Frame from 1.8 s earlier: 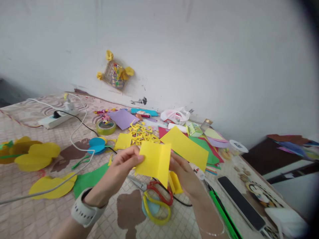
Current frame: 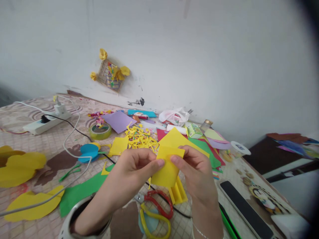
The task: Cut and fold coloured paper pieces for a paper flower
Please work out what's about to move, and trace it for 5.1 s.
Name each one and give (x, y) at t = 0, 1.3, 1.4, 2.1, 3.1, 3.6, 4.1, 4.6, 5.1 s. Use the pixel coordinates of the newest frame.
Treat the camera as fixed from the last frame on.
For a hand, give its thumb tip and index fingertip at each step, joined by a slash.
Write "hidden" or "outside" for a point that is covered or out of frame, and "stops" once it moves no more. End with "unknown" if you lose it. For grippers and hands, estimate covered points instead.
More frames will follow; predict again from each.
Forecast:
folded yellow paper: (168, 166) (149, 165) (148, 166) (150, 171) (148, 145) (119, 133) (132, 140) stops
red and yellow handled scissors: (152, 206) (152, 206) (152, 206) (152, 206) (152, 206) (145, 202) (139, 197) (142, 201) (152, 183)
left hand: (166, 160)/(157, 175) (159, 163)/(160, 167) (157, 163)/(157, 167) (153, 156)/(151, 163) (152, 146)/(153, 143) (126, 131)/(125, 128) (139, 138)/(141, 134) stops
right hand: (170, 156)/(175, 163) (159, 164)/(161, 173) (158, 165)/(161, 175) (161, 167)/(166, 177) (166, 164)/(164, 165) (148, 224)/(150, 221) (141, 229)/(140, 208) outside/(144, 213) (161, 199)/(154, 200)

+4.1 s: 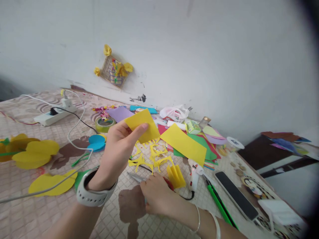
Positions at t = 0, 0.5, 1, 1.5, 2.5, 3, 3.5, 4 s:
folded yellow paper: (144, 125) (143, 126) (142, 125) (144, 126) (153, 137) (156, 145) (160, 144) (159, 143)
red and yellow handled scissors: (143, 182) (145, 185) (155, 171) (158, 162) stops
light blue paper circle: (151, 199) (151, 199) (151, 199) (151, 199) (162, 132) (162, 139) stops
left hand: (150, 124)/(150, 121) (150, 125)/(152, 121) (149, 123)/(150, 120) (150, 124)/(152, 122) (159, 134)/(159, 139) (162, 144)/(162, 143) (163, 137)/(153, 146) (164, 135)/(154, 144)
right hand: (145, 206)/(144, 191) (148, 218)/(148, 194) (163, 183)/(157, 183) (166, 183)/(160, 179) (166, 133)/(171, 137) (163, 137)/(166, 139) (167, 135)/(172, 140) (169, 134)/(171, 139)

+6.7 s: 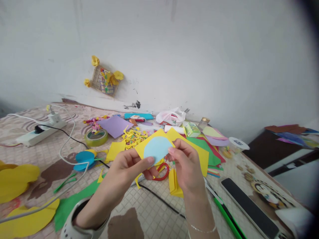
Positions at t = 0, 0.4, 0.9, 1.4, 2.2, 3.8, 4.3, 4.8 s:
folded yellow paper: (152, 143) (151, 143) (151, 143) (150, 142) (147, 147) (94, 142) (106, 143) (108, 143)
red and yellow handled scissors: (158, 173) (158, 173) (158, 173) (158, 173) (158, 173) (158, 150) (143, 168) (145, 169)
light blue paper circle: (158, 149) (157, 150) (158, 150) (156, 149) (153, 155) (102, 151) (112, 153) (113, 157)
left hand: (157, 159)/(155, 170) (155, 159)/(154, 170) (156, 158)/(153, 169) (154, 157)/(152, 168) (154, 162)/(151, 167) (118, 151)/(116, 156) (126, 155)/(126, 163) (130, 158)/(128, 156)
right hand: (168, 148)/(176, 157) (167, 148)/(175, 158) (168, 148)/(175, 157) (167, 149)/(174, 158) (163, 151)/(169, 159) (154, 148)/(158, 144) (139, 208)/(138, 166) (132, 206)/(139, 172)

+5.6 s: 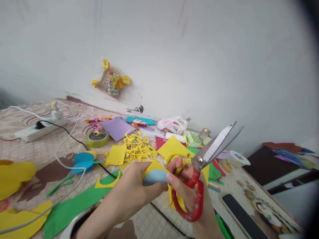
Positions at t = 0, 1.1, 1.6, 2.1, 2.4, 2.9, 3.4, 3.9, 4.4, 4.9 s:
folded yellow paper: (155, 167) (121, 148) (125, 148) (126, 148) (126, 148) (126, 148) (126, 147) (124, 147) (157, 170) (155, 160)
red and yellow handled scissors: (196, 169) (153, 181) (153, 179) (153, 178) (153, 178) (154, 178) (154, 178) (161, 177) (188, 170) (196, 164)
light blue paper circle: (156, 177) (123, 160) (128, 160) (129, 159) (129, 160) (129, 160) (129, 160) (128, 161) (156, 179) (157, 166)
left hand: (166, 185)/(162, 189) (143, 158)/(134, 168) (143, 158)/(139, 167) (146, 156)/(141, 164) (146, 155)/(140, 162) (145, 156)/(140, 162) (144, 154)/(141, 158) (144, 156)/(140, 157) (169, 183)/(164, 192) (169, 169)/(165, 173)
right hand: (166, 175)/(175, 170) (149, 213)/(145, 184) (147, 211)/(142, 185) (146, 211)/(143, 186) (146, 211)/(143, 184) (148, 207)/(146, 186) (146, 205)/(142, 182) (162, 209)/(153, 183) (163, 179)/(169, 173) (171, 166)/(177, 162)

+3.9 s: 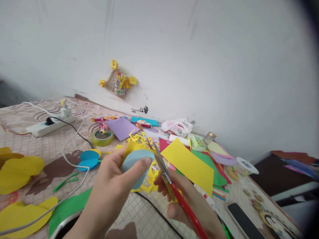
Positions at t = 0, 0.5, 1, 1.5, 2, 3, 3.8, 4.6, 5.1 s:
folded yellow paper: (134, 148) (164, 174) (162, 162) (152, 152) (100, 130) (127, 144) stops
red and yellow handled scissors: (168, 181) (196, 176) (204, 170) (195, 171) (147, 189) (157, 184) stops
light blue paper circle: (137, 163) (163, 183) (164, 169) (154, 161) (106, 139) (131, 155) stops
left hand: (153, 158)/(149, 159) (177, 187)/(172, 197) (177, 174)/(172, 177) (167, 161)/(164, 165) (123, 136)/(118, 140) (147, 149)/(142, 152) stops
right hand: (171, 216)/(159, 187) (170, 183)/(176, 178) (179, 170)/(184, 166) (173, 172)/(171, 168) (134, 187)/(128, 199) (155, 222)/(141, 194) (151, 213)/(142, 188) (150, 211)/(145, 180) (146, 215)/(143, 189)

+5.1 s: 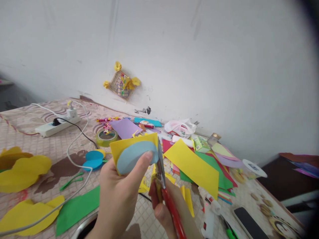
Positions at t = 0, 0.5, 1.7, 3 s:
right hand: (152, 217)/(148, 190) (157, 210)/(149, 186) (153, 210)/(152, 183) (165, 216)/(153, 184)

